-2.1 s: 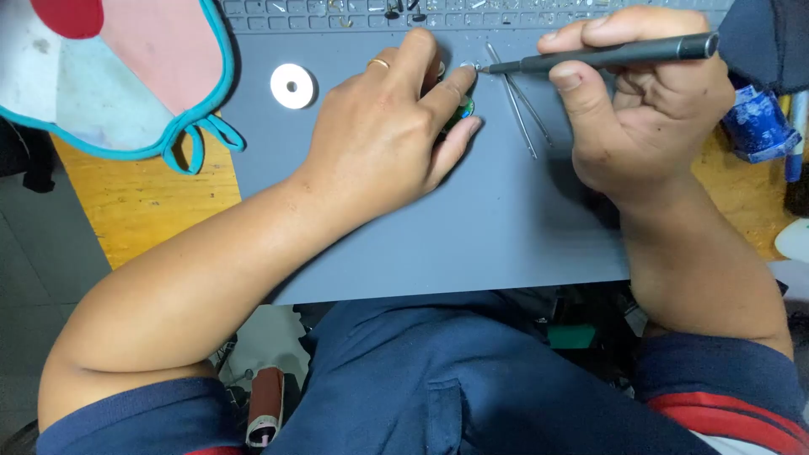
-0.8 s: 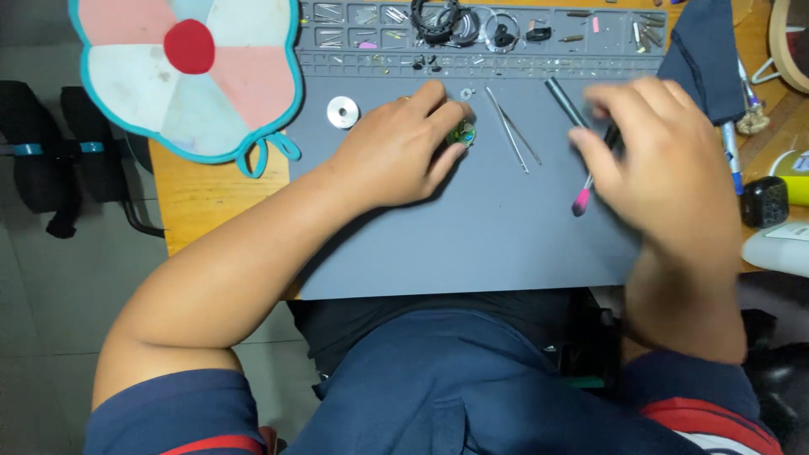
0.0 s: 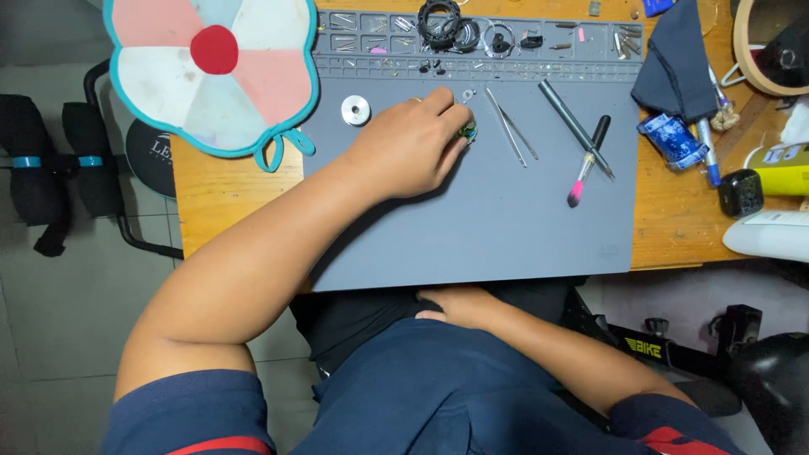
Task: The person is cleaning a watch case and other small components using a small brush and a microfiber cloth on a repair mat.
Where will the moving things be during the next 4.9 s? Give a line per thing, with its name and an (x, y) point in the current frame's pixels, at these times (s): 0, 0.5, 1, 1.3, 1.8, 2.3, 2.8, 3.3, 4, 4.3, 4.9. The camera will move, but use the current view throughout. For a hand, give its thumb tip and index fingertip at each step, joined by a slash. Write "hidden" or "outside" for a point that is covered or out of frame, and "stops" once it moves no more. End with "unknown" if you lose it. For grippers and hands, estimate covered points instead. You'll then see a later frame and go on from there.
round green circuit board: (466, 130) (466, 130) (466, 130) (466, 130) (466, 130) (466, 130) (466, 130) (464, 122) (434, 95) hidden hidden
white plastic display frame: hidden hidden hidden hidden hidden hidden hidden hidden (457, 126) (457, 126) (460, 108)
left hand: (460, 141)/(456, 130) (460, 142)/(457, 130) (463, 136)/(468, 113) (465, 137)/(467, 111) (457, 125)/(460, 98) (448, 104)/(458, 82) (458, 140)/(469, 105) (460, 127)/(464, 111) (428, 97)/(428, 80) (433, 110)/(442, 85) (438, 79)/(453, 62)
right hand: (415, 308)/(419, 299) (418, 311)/(438, 318) (422, 313)/(435, 315) (426, 317)/(448, 326) (421, 304)/(412, 299) (428, 303)/(425, 317) (432, 294)/(433, 304) (443, 295)/(450, 307) (457, 132)/(464, 103) (441, 131)/(459, 90) (465, 104)/(449, 87)

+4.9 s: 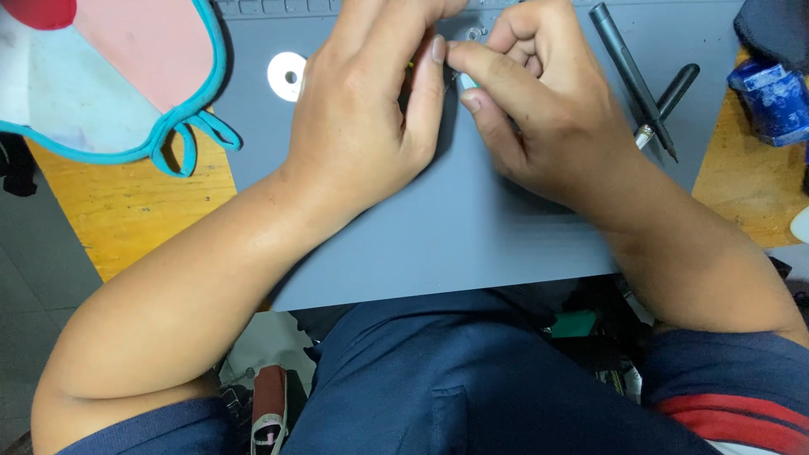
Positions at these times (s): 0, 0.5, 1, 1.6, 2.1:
white plastic display frame: (466, 82) (481, 69) (517, 88) (517, 105) (522, 132)
small grey LCD panel: hidden hidden (524, 91) (522, 111) (526, 138)
left hand: (427, 46)/(454, 13) (439, 56)/(469, 36) (507, 102)/(514, 89) (509, 120)/(504, 115) (509, 137)/(516, 136)
right hand: (476, 84)/(449, 46) (463, 93)/(497, 71) (523, 110)/(568, 36) (510, 124)/(532, 118) (533, 140)/(534, 147)

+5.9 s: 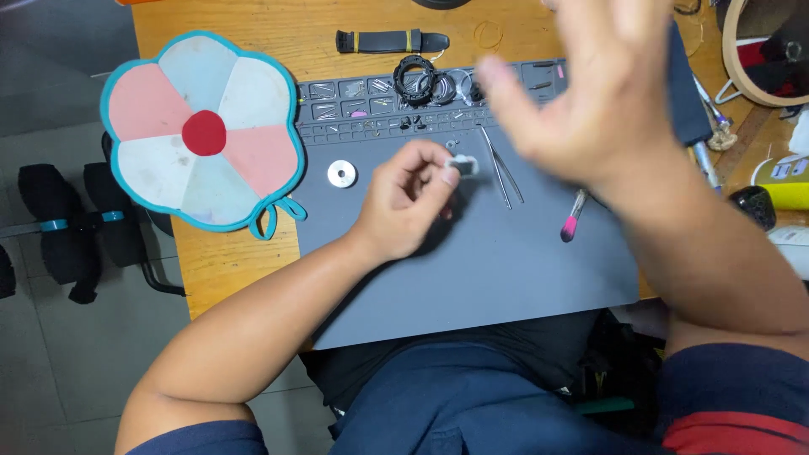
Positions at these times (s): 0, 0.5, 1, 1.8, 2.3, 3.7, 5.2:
white plastic display frame: (461, 166) (470, 168) (478, 180) (472, 174) (471, 174) (447, 193) (447, 194)
small grey LCD panel: (463, 168) (467, 177) (474, 190) (468, 185) (470, 187) (473, 179) (476, 178)
left hand: (453, 174)/(449, 171) (459, 175)/(462, 177) (466, 185)/(472, 190) (460, 178)/(468, 183) (464, 183)/(466, 191) (440, 200)/(437, 198) (430, 208)/(426, 214)
right hand: (490, 58)/(543, 3) (477, 173)/(465, 173) (486, 192)/(479, 190) (489, 177)/(480, 167) (491, 179)/(481, 161) (482, 176)/(476, 172) (580, 95)/(623, 132)

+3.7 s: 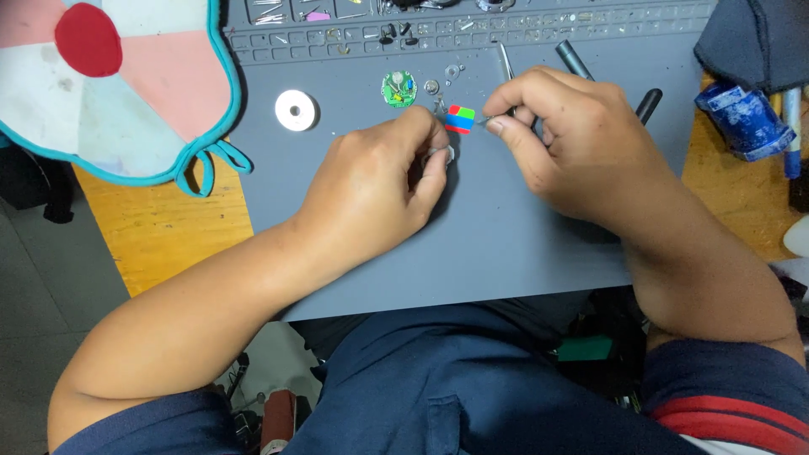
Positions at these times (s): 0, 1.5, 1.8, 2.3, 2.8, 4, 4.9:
dark precision screwdriver: (575, 63) (575, 63) (610, 91) (632, 73) (673, 106) (749, 105) (749, 105)
pink-bristled brush with black handle: (645, 110) (645, 110) (645, 110) (645, 110) (645, 110) (645, 110) (619, 105)
white plastic display frame: (446, 154) (449, 151) (454, 155) (464, 160) stops
black watch case: outside outside outside outside outside (471, 107) (429, 91)
left hand: (438, 158)/(432, 157) (423, 166)/(417, 174) (416, 178)/(467, 143) (425, 177)/(461, 136) (410, 25)/outside (490, 167)/(469, 52) (449, 140)/(441, 28)
right hand: (498, 124)/(491, 117) outside/(723, 66) (593, 105)/(604, 68) (608, 86)/(596, 58) (600, 80)/(611, 31) outside (587, 131)/(652, 94)

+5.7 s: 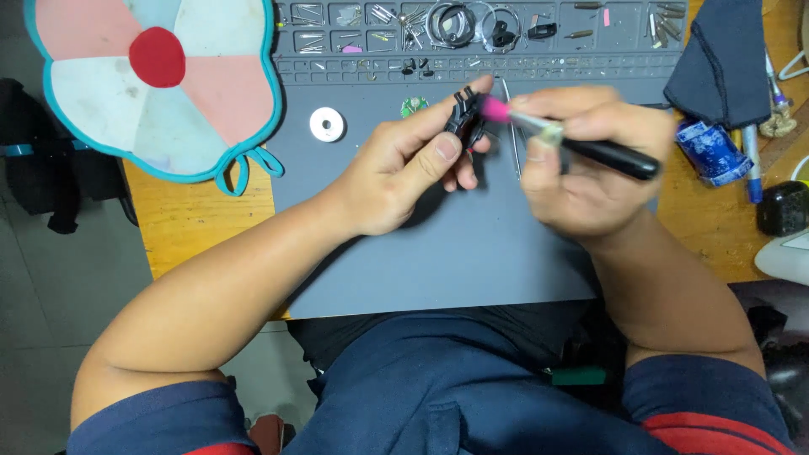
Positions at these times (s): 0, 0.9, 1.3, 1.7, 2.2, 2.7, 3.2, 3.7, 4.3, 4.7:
pink-bristled brush with black handle: (566, 139) (586, 130) (532, 138) (567, 147) (583, 146) (585, 127) (574, 137) (550, 155) (596, 141) (561, 146)
black watch case: (465, 120) (465, 127) (460, 122) (458, 126) (458, 118) (456, 112) (463, 121) (468, 130) (471, 145) (467, 146)
left hand: (453, 140)/(479, 81) (466, 164)/(484, 89) (466, 160)/(480, 83) (462, 160)/(474, 86) (462, 161)/(460, 84) (459, 159)/(456, 86) (464, 165)/(467, 93) (470, 171)/(475, 90) (469, 180)/(481, 102) (468, 177)/(479, 100)
right hand: (524, 142)/(565, 122) (537, 136)/(593, 123) (496, 141)/(532, 127) (509, 143)/(560, 132) (519, 140)/(550, 131) (533, 123)/(565, 112) (528, 134)/(558, 120) (508, 154)/(534, 139) (536, 140)/(572, 127) (514, 136)/(542, 128)

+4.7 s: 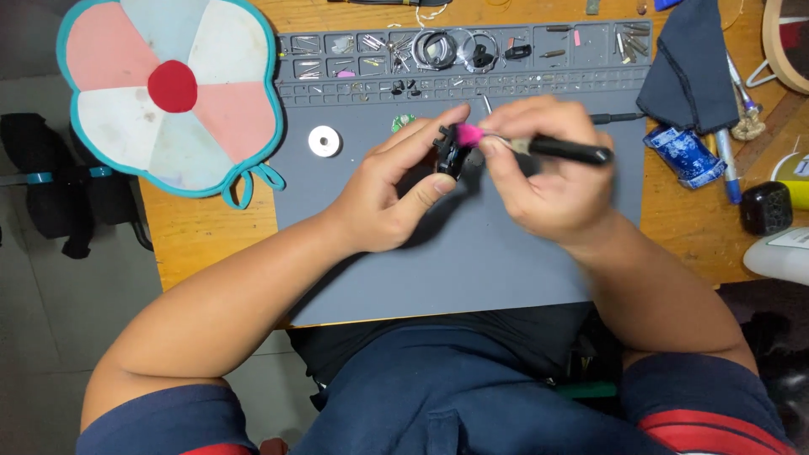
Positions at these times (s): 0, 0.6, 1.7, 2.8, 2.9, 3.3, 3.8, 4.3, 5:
pink-bristled brush with black handle: (531, 145) (506, 149) (526, 147) (531, 163) (552, 169) (537, 175) (550, 168) (539, 174) (552, 159)
black watch case: (450, 150) (446, 140) (440, 134) (453, 159) (438, 144) (449, 149) (443, 148) (448, 146) (452, 168)
left hand: (450, 177)/(457, 108) (445, 167)/(452, 98) (439, 166)/(434, 96) (452, 188)/(453, 119) (444, 172)/(440, 107) (456, 189)/(451, 123) (454, 187)/(445, 119) (456, 187)/(453, 116) (463, 196)/(466, 138)
right hand: (489, 138)/(513, 129) (474, 147)/(490, 137) (487, 138)/(506, 129) (478, 162)/(499, 151) (484, 166)/(508, 157) (477, 172)/(499, 162) (492, 161)/(524, 150) (487, 171)/(512, 159) (495, 162)/(524, 151)

